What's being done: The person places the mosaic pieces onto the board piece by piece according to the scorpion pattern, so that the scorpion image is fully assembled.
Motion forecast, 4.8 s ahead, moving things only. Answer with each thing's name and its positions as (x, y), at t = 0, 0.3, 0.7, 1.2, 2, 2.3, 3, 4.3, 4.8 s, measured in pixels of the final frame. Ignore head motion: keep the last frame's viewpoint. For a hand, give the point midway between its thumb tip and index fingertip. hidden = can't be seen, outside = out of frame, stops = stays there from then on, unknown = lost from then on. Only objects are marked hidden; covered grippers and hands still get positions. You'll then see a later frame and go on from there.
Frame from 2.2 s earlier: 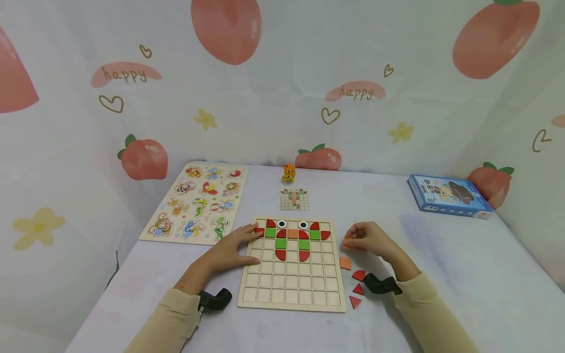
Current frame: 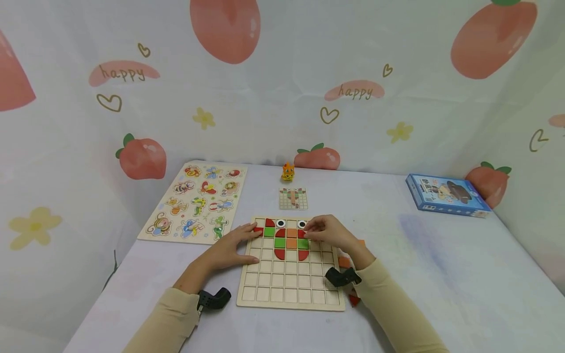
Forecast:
orange square tile: (361, 243) (361, 243) (361, 243) (360, 244) (360, 242) (356, 240) (325, 237) (291, 253) (292, 255)
right hand: (302, 236) (322, 233) (338, 235) (356, 243) (356, 245) (350, 240) (322, 236) (287, 254) (290, 253)

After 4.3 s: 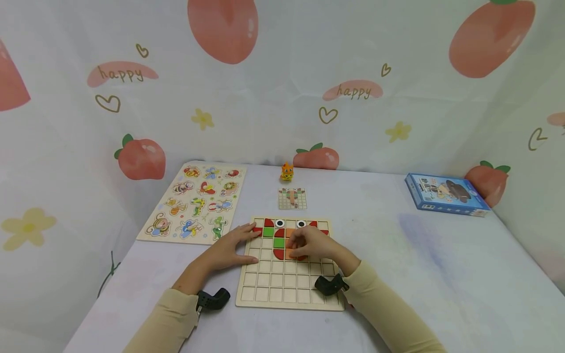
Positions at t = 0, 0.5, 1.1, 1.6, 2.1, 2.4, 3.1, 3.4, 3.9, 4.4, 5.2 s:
orange square tile: (343, 262) (343, 262) (343, 262) (343, 262) (344, 262) (343, 263) (343, 262) (340, 258) (320, 259) (298, 264) (290, 266)
right hand: (286, 254) (289, 253) (310, 254) (331, 255) (340, 262) (340, 264) (340, 262) (336, 257) (317, 257) (295, 262) (287, 268)

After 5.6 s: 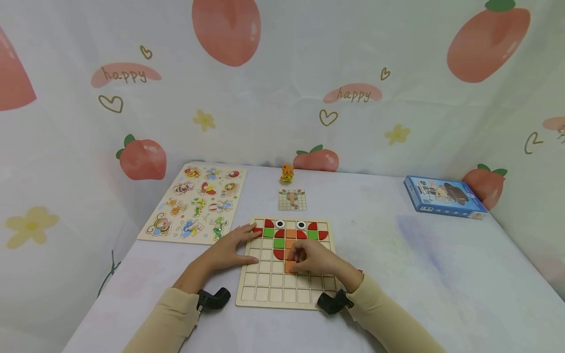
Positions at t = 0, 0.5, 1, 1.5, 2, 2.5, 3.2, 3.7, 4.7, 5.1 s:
red quarter-circle tile: (360, 272) (360, 272) (360, 272) (360, 272) (360, 272) (358, 276) (352, 266) (338, 261) (300, 271) (291, 280)
right hand: (286, 268) (295, 267) (322, 267) (344, 270) (353, 272) (355, 279) (347, 268) (333, 261) (293, 272) (287, 281)

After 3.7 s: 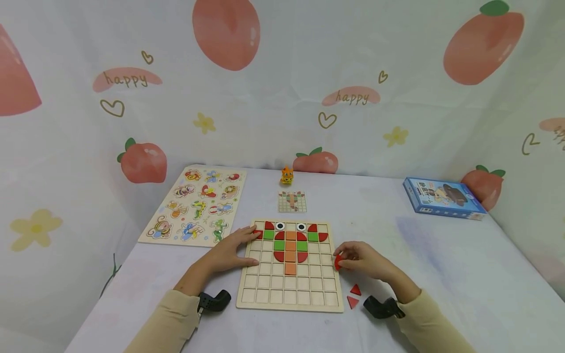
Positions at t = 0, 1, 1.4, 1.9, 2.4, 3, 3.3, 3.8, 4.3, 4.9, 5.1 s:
red quarter-circle tile: (338, 262) (300, 272) (291, 281) stops
right hand: (333, 262) (293, 273) (287, 283) (288, 283) (294, 281) (324, 283) (342, 279) (354, 290) (358, 295) (357, 294) (355, 288)

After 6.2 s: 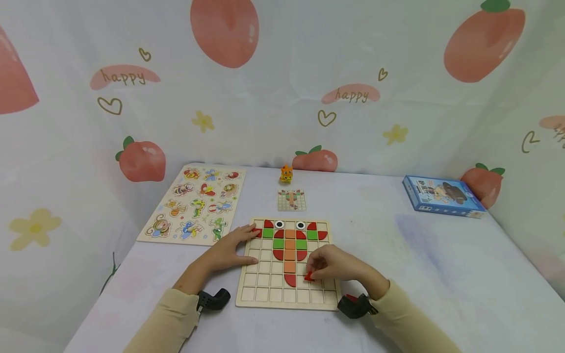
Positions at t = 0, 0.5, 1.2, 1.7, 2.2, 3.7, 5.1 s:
red triangle tile: (350, 297) (350, 297) (350, 297) (350, 297) (350, 297) (340, 292) (303, 295)
right hand: (307, 280) (299, 281) (297, 284) (308, 282) (339, 293) (334, 293) (297, 298)

